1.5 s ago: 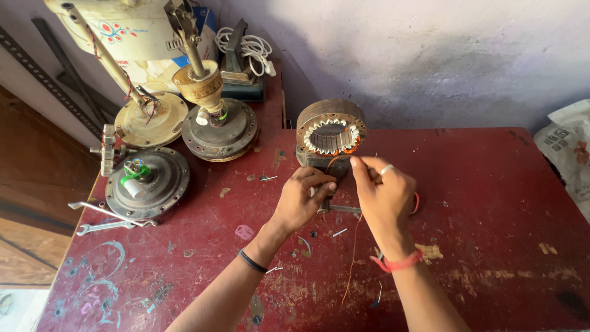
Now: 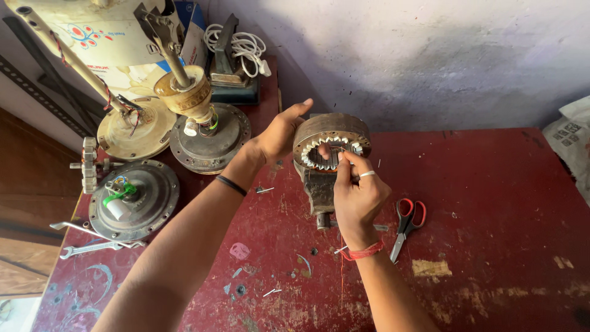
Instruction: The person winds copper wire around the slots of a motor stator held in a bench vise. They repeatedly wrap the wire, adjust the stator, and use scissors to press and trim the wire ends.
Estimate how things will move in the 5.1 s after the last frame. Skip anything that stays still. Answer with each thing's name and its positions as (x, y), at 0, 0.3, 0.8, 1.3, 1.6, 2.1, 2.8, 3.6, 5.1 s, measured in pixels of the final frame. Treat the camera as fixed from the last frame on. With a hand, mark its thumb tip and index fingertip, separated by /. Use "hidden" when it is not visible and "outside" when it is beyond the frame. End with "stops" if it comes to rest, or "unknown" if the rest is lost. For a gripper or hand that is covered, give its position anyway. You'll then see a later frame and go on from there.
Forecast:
left hand: (309, 99)/(331, 142) (309, 99)/(335, 123) (302, 100)/(326, 126) (292, 160)/(313, 146) (317, 174)/(323, 143) (319, 174)/(322, 139) (321, 176)/(320, 134) (320, 173)/(316, 127) (322, 177)/(323, 138)
right hand: (344, 157)/(345, 152) (321, 177)/(323, 167) (319, 179)/(321, 173) (322, 178)/(324, 172) (319, 179)/(322, 172) (334, 175)/(335, 165) (330, 166)/(333, 167) (332, 171)/(332, 175) (331, 174)/(332, 184)

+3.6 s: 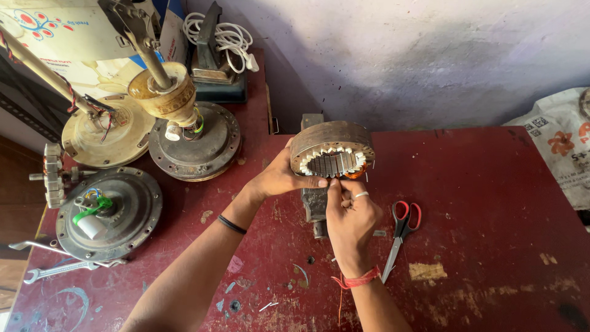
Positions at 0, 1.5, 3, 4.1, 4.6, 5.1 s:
thin copper winding wire: (342, 244) (343, 245) (343, 240) (341, 251) (339, 252) (338, 232)
left hand: (324, 185)/(317, 133) (325, 188)/(324, 146) (319, 186)/(316, 141) (349, 287)/(356, 293) (339, 301)/(347, 296) (329, 291)/(317, 257)
right hand: (336, 182)/(337, 187) (335, 185)/(335, 196) (337, 197)/(342, 206) (336, 182)/(343, 147) (331, 181)/(340, 150) (341, 190)/(342, 155)

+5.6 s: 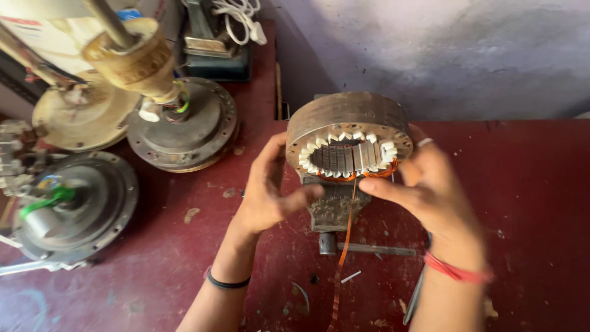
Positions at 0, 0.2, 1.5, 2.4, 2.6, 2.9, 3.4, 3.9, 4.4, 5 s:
left hand: (323, 193)/(311, 134) (322, 182)/(312, 136) (311, 171)/(323, 127) (332, 175)/(319, 112) (331, 173)/(320, 114) (335, 172)/(325, 118) (333, 175)/(326, 126) (333, 177)/(326, 122) (330, 177)/(325, 124) (326, 177)/(323, 118)
right hand: (368, 188)/(377, 126) (359, 208)/(375, 204) (327, 179)/(329, 167) (469, 118)/(439, 110) (447, 108)/(377, 102) (447, 92)/(372, 92) (445, 99)/(367, 101) (438, 102)/(361, 96) (438, 101)/(368, 91) (439, 131)/(375, 97)

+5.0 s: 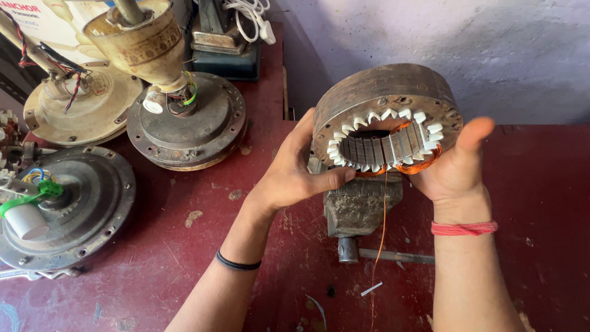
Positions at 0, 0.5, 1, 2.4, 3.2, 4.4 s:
red and black handled scissors: (439, 322) (439, 322) (439, 322) (439, 322) (439, 322) outside
left hand: (351, 177)/(351, 111) (349, 180)/(350, 117) (351, 177)/(353, 121) (351, 177)/(355, 127) (351, 177)/(360, 122) (352, 180)/(354, 128)
right hand: (490, 127)/(405, 94) (395, 175)/(390, 120) (382, 174)/(391, 120) (380, 177)/(389, 122) (430, 189)/(427, 114) (563, 323)/(542, 308)

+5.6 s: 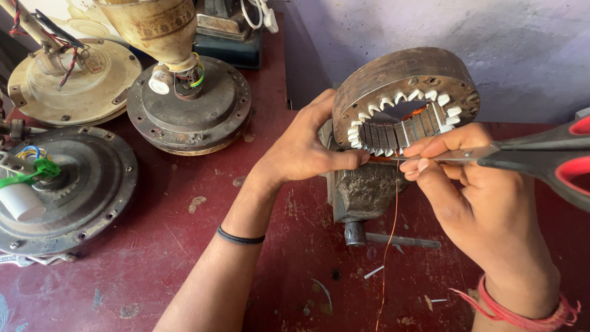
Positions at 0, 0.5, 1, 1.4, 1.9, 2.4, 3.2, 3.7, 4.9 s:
red and black handled scissors: (502, 155) (484, 220) (492, 103) (496, 50) (423, 59) (422, 56) (418, 58) (436, 49) (471, 46)
right hand: (422, 159)/(430, 152) (402, 159)/(411, 158) outside (459, 63)/(441, 73) (395, 90)/(388, 102) (394, 86)/(389, 97) (396, 94)/(394, 105) (404, 87)/(404, 97) (426, 73)/(426, 85)

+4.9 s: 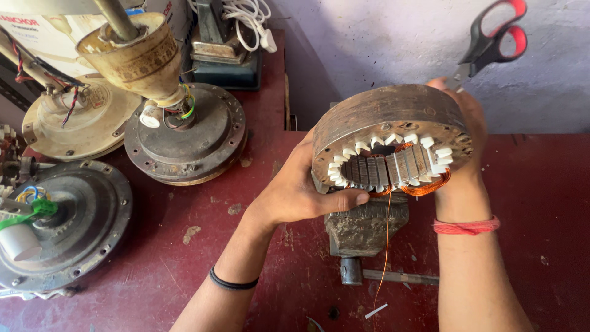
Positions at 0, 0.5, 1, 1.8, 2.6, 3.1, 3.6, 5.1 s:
red and black handled scissors: (475, 60) (507, 187) (477, 245) stops
thin copper winding wire: (386, 256) (386, 256) (386, 256) (386, 256) (386, 256) (386, 256) (386, 256) outside
left hand: (362, 201)/(365, 132) (359, 200)/(365, 139) (357, 199)/(364, 155) (356, 194)/(360, 128) (350, 195)/(358, 122) (352, 192)/(356, 128) (351, 200)/(348, 130) (355, 201)/(357, 154)
right hand: (429, 87)/(430, 101) (487, 217)/(487, 233) (472, 246)/(507, 200) (382, 198)/(394, 141) (385, 198)/(393, 146) (382, 196)/(396, 144) (379, 201)/(394, 154) outside

